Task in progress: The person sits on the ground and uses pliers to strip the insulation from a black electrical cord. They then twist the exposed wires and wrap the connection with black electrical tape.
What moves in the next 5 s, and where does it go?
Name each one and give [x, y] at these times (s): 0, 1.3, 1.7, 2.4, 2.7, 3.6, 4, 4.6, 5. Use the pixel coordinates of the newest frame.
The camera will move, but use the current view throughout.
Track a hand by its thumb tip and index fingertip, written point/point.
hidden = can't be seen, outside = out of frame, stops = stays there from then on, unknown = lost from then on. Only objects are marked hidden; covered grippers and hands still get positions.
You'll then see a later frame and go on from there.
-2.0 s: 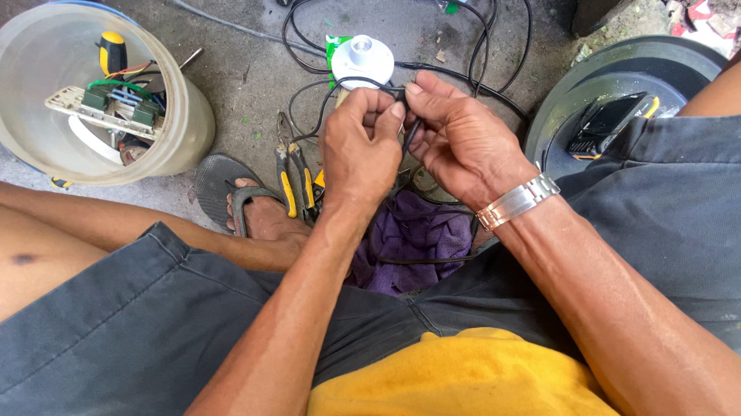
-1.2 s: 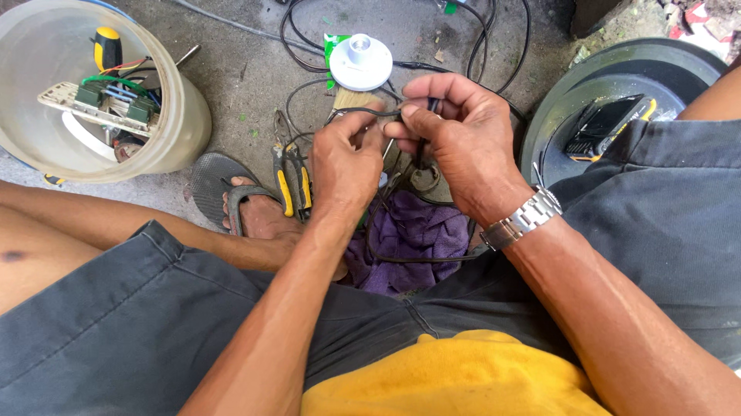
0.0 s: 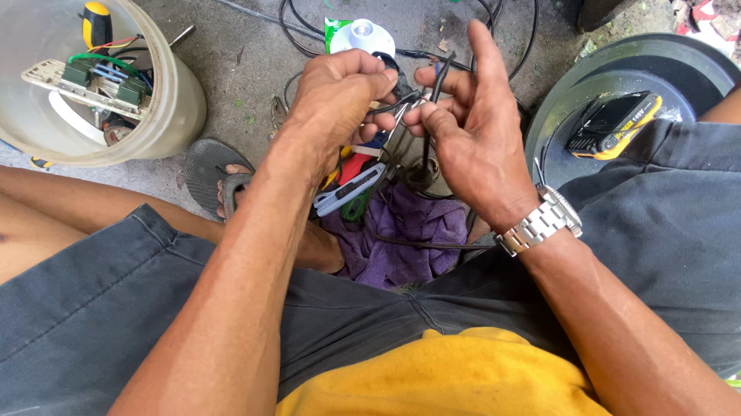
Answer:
black electrical cord with plug: [428, 102] [397, 126] [392, 125] [426, 107] [437, 95] [411, 116] [407, 126] stops
strip of black electrical tape: [391, 72] [407, 91] [422, 71] [287, 104] [371, 172] [404, 145] [402, 130] [397, 126] [373, 173]
left hand: [392, 75]/[390, 83] [398, 96]/[391, 91] [413, 39]/[417, 49] [256, 102]/[274, 120] [326, 185]/[331, 185] [412, 121]/[407, 135] [399, 133]/[396, 134] [396, 128]/[405, 126] [395, 128]/[406, 117]
right hand: [428, 106]/[478, 19] [395, 135]/[406, 145] [389, 131]/[401, 129] [426, 109]/[438, 116] [444, 90]/[447, 96] [420, 121]/[421, 119] [413, 127]/[407, 149] [416, 129]/[410, 134] [421, 122]/[402, 128]

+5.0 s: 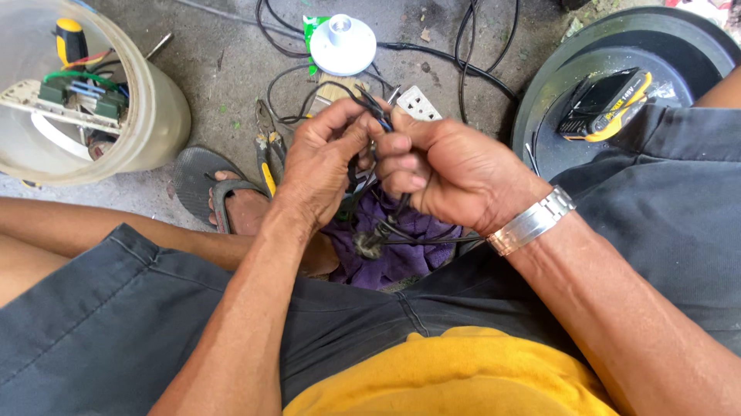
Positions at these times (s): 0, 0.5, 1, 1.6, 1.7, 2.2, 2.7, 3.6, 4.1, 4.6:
black electrical cord with plug: [381, 117] [379, 114] [386, 118] [356, 150] [355, 146] [355, 138] [350, 158] [379, 143] [394, 115] [382, 111]
strip of black electrical tape: [353, 171] [377, 115] [368, 144] [362, 143] [353, 139] [349, 131] [346, 154] [366, 27] [320, 143] [370, 120]
left hand: [371, 123]/[381, 111] [374, 121]/[376, 115] [321, 154]/[324, 151] [370, 125]/[326, 119] [374, 121]/[339, 122] [375, 91]/[321, 130] [371, 119]/[325, 142] [372, 50]/[366, 42] [271, 166]/[284, 166] [354, 101]/[365, 130]
right hand: [395, 115]/[375, 124] [388, 105]/[404, 121] [396, 128]/[389, 142] [358, 153]/[347, 172] [365, 142]/[351, 148] [365, 139]/[358, 133] [358, 157]/[351, 149] [364, 140]/[358, 139] [408, 111]/[401, 105] [397, 111]/[386, 104]

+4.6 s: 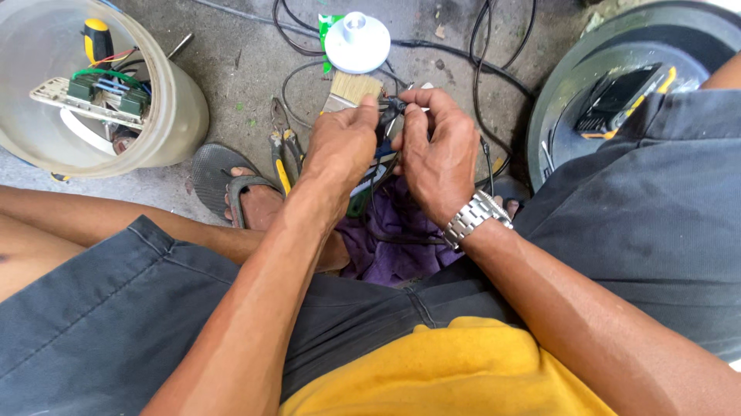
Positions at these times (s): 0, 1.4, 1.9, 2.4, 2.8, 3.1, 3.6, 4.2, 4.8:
black electrical cord with plug: [397, 107] [368, 103] [385, 105] [380, 104] [389, 99] [408, 96] [394, 100] [364, 166] [364, 137]
strip of black electrical tape: [386, 117] [360, 105] [380, 124] [380, 109] [372, 194] [381, 181] [372, 154] [367, 140] [363, 127]
left hand: [370, 97]/[380, 126] [358, 115]/[359, 131] [372, 139]/[374, 154] [379, 123]/[387, 129] [395, 114]/[400, 104] [412, 100]/[420, 87] [366, 142]/[371, 138] [405, 113]/[356, 114] [398, 107]/[356, 93]
right hand: [412, 106]/[402, 100] [375, 76]/[363, 97] [386, 84]/[376, 96] [389, 127]/[392, 102] [405, 106]/[392, 103] [424, 99]/[409, 96] [413, 112]/[404, 112] [368, 150]/[361, 152] [370, 148]/[369, 133]

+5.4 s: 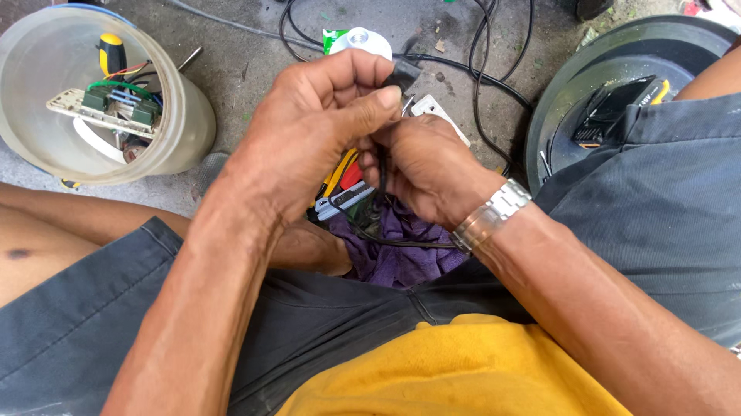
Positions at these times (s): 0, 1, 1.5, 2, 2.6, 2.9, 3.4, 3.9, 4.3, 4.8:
black electrical cord with plug: [382, 156] [410, 86] [447, 78] [434, 87] [411, 105] [400, 101] [393, 120] [396, 136] [383, 158] [381, 150]
strip of black electrical tape: [402, 76] [311, 119] [414, 112] [431, 82] [404, 117] [397, 106] [391, 115] [394, 130] stops
left hand: [392, 97]/[397, 88] [203, 134]/[237, 149] [378, 95]/[378, 101] [422, 70]/[418, 85] [390, 128]/[381, 130] [389, 122]/[394, 113] [405, 133]/[413, 116] [402, 92]/[377, 121] [408, 94]/[370, 127] [412, 108]/[401, 133]
right hand: [373, 123]/[369, 137] [424, 81]/[414, 91] [458, 68]/[461, 83] [440, 85]/[421, 83] [427, 103]/[418, 109] [413, 97]/[392, 98] [399, 128]/[385, 128] [387, 155]/[376, 159] [379, 167]/[368, 162] [387, 163]/[377, 160]

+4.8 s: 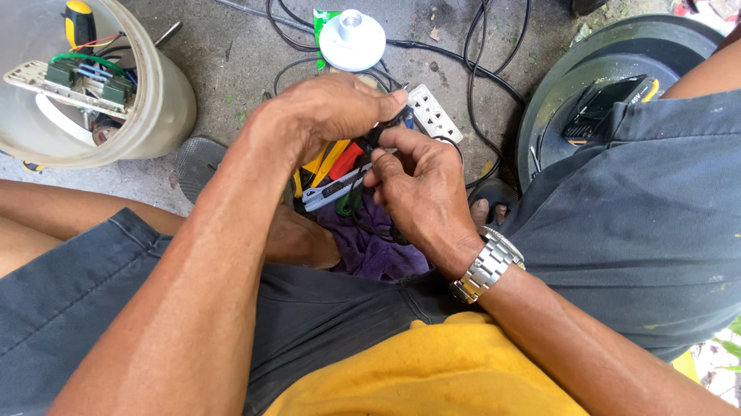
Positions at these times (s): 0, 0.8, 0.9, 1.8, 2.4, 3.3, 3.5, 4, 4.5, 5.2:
black electrical cord with plug: [370, 141] [385, 114] [391, 110] [405, 97] [435, 80] [416, 102] [407, 111] [394, 111] [386, 136] [367, 160]
strip of black electrical tape: [388, 122] [363, 64] [353, 54] [328, 63] [379, 153] [407, 114] [399, 117] [392, 103] [359, 132] [370, 151]
left hand: [403, 97]/[391, 123] [336, 75]/[346, 69] [315, 61]/[335, 65] [278, 60]/[312, 74] [329, 160]/[321, 170] [394, 115]/[387, 125] [390, 112]/[386, 119] [388, 116]/[391, 114] [326, 100]/[339, 107] [393, 118]/[356, 138]
right hand: [377, 154]/[366, 151] [385, 119]/[373, 121] [393, 120]/[383, 118] [412, 102]/[414, 120] [442, 81]/[445, 103] [426, 98]/[427, 120] [416, 109]/[409, 131] [397, 118]/[390, 122] [398, 149]/[386, 144] [375, 166]/[368, 154]

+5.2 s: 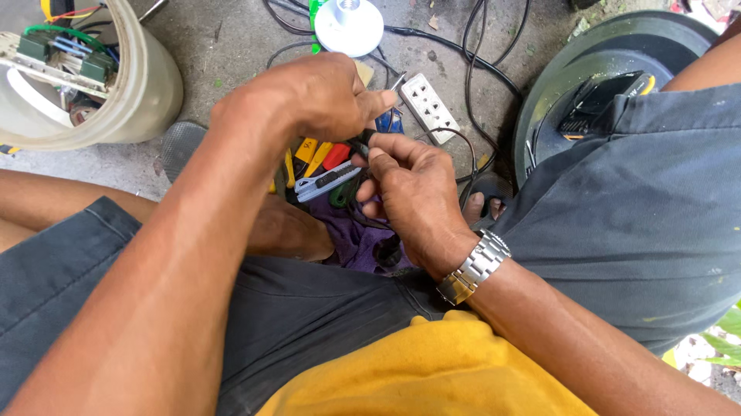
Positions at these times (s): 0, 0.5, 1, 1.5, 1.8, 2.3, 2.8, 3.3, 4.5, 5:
black electrical cord with plug: [362, 146] [363, 118] [383, 116] [396, 106] [400, 103] [404, 101] [404, 98] [406, 114] [412, 142] [433, 126]
strip of black electrical tape: [366, 136] [387, 82] [391, 82] [397, 77] [396, 76] [387, 72] [389, 78] [398, 93] [402, 145] [426, 127]
left hand: [391, 101]/[352, 123] [386, 64]/[384, 76] [381, 65]/[372, 70] [385, 69]/[379, 75] [386, 71]/[383, 76] [375, 77]/[378, 81] [378, 91]/[380, 87] [383, 92]/[395, 86] [415, 131]/[403, 133] [420, 128]/[418, 125]
right hand: [372, 153]/[363, 140] [375, 123]/[368, 141] [391, 113]/[389, 131] [405, 108]/[397, 111] [407, 93]/[398, 104] [417, 90]/[400, 94] [426, 83]/[409, 92] [408, 122]/[411, 119] [419, 148]/[427, 149] [439, 129]/[432, 113]

